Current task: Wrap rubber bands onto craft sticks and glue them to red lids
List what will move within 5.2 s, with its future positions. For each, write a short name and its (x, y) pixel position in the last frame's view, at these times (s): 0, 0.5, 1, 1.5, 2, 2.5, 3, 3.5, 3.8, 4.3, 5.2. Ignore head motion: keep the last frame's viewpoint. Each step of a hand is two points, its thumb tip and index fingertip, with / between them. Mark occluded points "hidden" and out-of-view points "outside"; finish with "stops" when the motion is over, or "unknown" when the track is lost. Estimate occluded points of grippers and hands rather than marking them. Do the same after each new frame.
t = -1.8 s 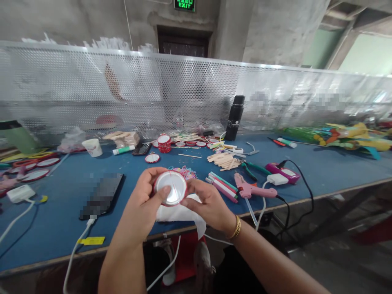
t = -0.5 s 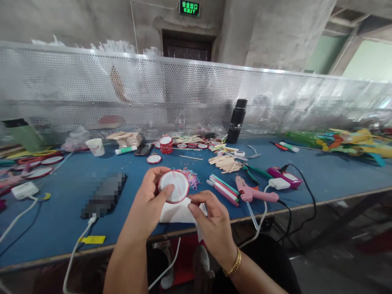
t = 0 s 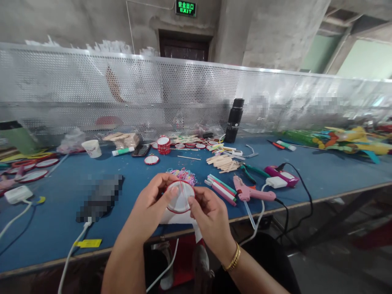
red-rimmed white lid: (180, 197) (173, 206) (174, 203) (151, 183) (150, 187) (157, 188) (156, 188) (153, 188) (155, 188) stops
pink rubber band: (184, 194) (175, 200) (176, 197) (151, 179) (150, 182) (159, 184) (158, 184) (154, 184) hidden hidden hidden
left hand: (178, 185)/(178, 183) (177, 182)/(178, 192) (172, 192)/(171, 188) (146, 176)/(146, 174) (145, 177)/(146, 176) (153, 180)/(155, 179) (152, 180)/(154, 178) (147, 180)/(149, 178) (150, 181)/(152, 178) stops
right hand: (189, 197)/(186, 195) (183, 204)/(177, 191) (185, 202)/(182, 190) (185, 177)/(183, 177) (180, 176)/(179, 177) (189, 176)/(187, 177) (180, 178)/(182, 177) (186, 171)/(184, 172) (191, 177)/(189, 178) (191, 172)/(189, 173) (190, 172)/(188, 172)

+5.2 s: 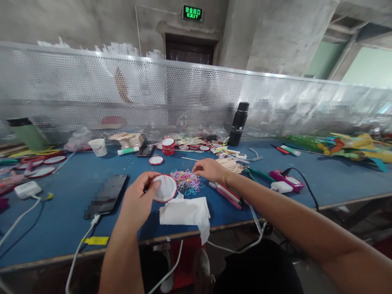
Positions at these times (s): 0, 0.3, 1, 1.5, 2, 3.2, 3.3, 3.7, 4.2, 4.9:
red-rimmed white lid: (164, 188) (164, 188) (176, 191) (182, 189) (194, 193) (188, 206) (196, 206) (194, 233) (178, 239) (188, 189)
yellow rubber band: hidden hidden hidden (182, 173) hidden (188, 182) (192, 183) (206, 193) (191, 212) (231, 178)
left hand: (160, 180)/(162, 178) (160, 180)/(162, 178) (171, 182)/(173, 184) (178, 182)/(179, 182) (190, 182)/(187, 176) (186, 193)/(183, 193) (192, 192)/(189, 191) (191, 209)/(189, 214) (179, 213)/(176, 223) (190, 178)/(184, 181)
right hand: (195, 173)/(193, 174) (189, 178)/(188, 178) (184, 174)/(186, 175) (179, 178)/(183, 179) (193, 181)/(197, 182) (194, 183)/(197, 192) (195, 182)/(199, 192) (217, 182)/(215, 186) (194, 206)/(190, 206) (222, 210)/(218, 166)

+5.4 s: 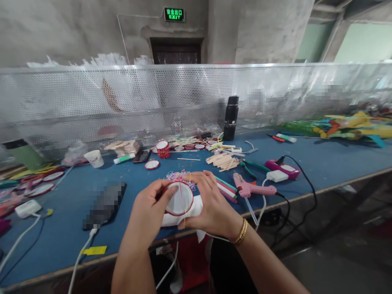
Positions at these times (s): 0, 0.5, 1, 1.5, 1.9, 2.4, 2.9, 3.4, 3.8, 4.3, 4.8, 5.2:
red-rimmed white lid: (179, 198) (184, 205) (188, 202) (189, 198) (168, 188) (169, 187) (164, 188) (183, 198) (191, 199) (193, 199) stops
pink rubber band: (181, 195) hidden hidden hidden hidden hidden hidden (187, 195) (195, 196) (197, 196) stops
yellow rubber band: (185, 208) (183, 211) (187, 209) (185, 207) (170, 202) (171, 197) (163, 190) (184, 200) (192, 201) (194, 202) (194, 204) (195, 205)
left hand: (179, 185)/(178, 189) (180, 197)/(182, 200) (188, 196)/(187, 196) (187, 191)/(187, 191) (165, 183)/(163, 183) (165, 182)/(163, 172) (161, 184)/(159, 174) (175, 183)/(179, 186) (183, 186)/(187, 186) (187, 186)/(190, 180) (183, 191)/(188, 184) (188, 190)/(192, 184)
right hand: (173, 231)/(182, 181) (172, 232)/(180, 191) (178, 233)/(182, 189) (175, 222)/(183, 182) (176, 222)/(174, 220) (176, 217)/(167, 212) (192, 201)/(189, 181) (195, 193)/(186, 180) (203, 192)/(194, 180) (205, 191)/(197, 180) (203, 198)/(196, 183) (206, 191)/(196, 182)

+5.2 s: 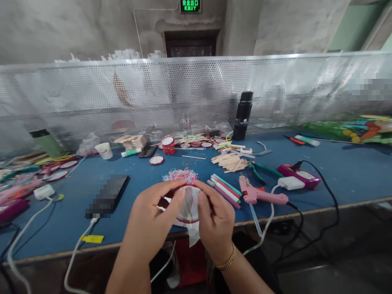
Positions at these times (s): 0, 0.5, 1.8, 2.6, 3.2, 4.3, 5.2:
red-rimmed white lid: (187, 204) (191, 202) (191, 206) (173, 183) (182, 179) (179, 183) (151, 183)
yellow rubber band: (189, 207) (191, 205) (193, 208) (172, 183) hidden (178, 183) hidden
left hand: (183, 191)/(188, 184) (184, 173)/(186, 187) (172, 174)/(180, 191) (169, 186)/(171, 174) (173, 177)/(180, 179) (179, 196)/(176, 170) (152, 180)/(148, 184)
right hand: (202, 194)/(192, 183) (206, 191)/(196, 181) (208, 195)/(196, 183) (182, 186)/(177, 171) (189, 182)/(184, 177) (186, 187)/(184, 168) (194, 173)/(188, 172)

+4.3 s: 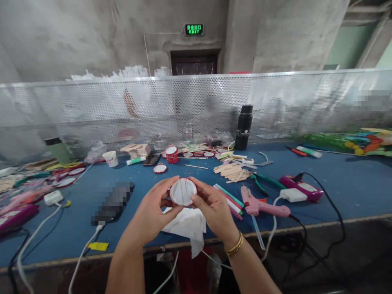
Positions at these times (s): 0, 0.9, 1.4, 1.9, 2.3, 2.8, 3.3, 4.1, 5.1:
red-rimmed white lid: (183, 192) (157, 191) (159, 194) (159, 194) (159, 195) (160, 195) (159, 196) (165, 189) (168, 191)
thin dark rubber band: hidden hidden hidden hidden hidden hidden hidden (170, 191) (166, 201)
left hand: (183, 205)/(181, 179) (158, 188)/(154, 192) (161, 191)/(157, 192) (157, 193)/(157, 192) (158, 194)/(157, 193) (157, 193)/(157, 192) (155, 192)/(155, 189) (165, 190)/(166, 195) (163, 197)/(168, 196)
right hand: (189, 196)/(188, 178) (198, 183)/(192, 181) (198, 176)/(195, 177) (185, 179)/(185, 174) (186, 178)/(186, 173) (189, 179)/(189, 174) (186, 178)/(186, 173) (173, 193)/(174, 194) (168, 221)/(163, 204)

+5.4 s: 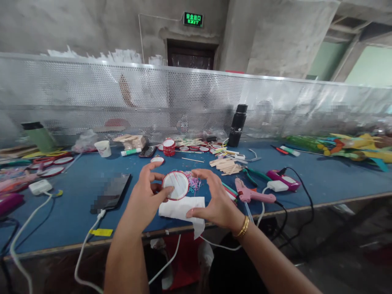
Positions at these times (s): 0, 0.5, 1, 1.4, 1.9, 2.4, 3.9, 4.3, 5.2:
red-rimmed white lid: (176, 185) (187, 195) (189, 193) (179, 179) (178, 179) (178, 179) (190, 190) (192, 191) (192, 194)
thin dark rubber band: (189, 193) (186, 197) (188, 195) (181, 183) (182, 192) (181, 187) (190, 190) (191, 190) (192, 193)
left hand: (173, 186)/(162, 166) (183, 189)/(182, 185) (186, 187)/(187, 174) (174, 175)/(169, 167) (174, 176)/(168, 166) (173, 175)/(168, 168) (185, 180)/(186, 182) (187, 183)/(186, 176) (188, 188)/(184, 185)
right hand: (183, 218)/(193, 173) (173, 216)/(180, 182) (178, 220)/(183, 178) (181, 197)/(181, 198) (183, 203)/(181, 207) (187, 203)/(182, 199) (199, 186)/(198, 191) (200, 185)/(200, 192) (199, 188)/(201, 196)

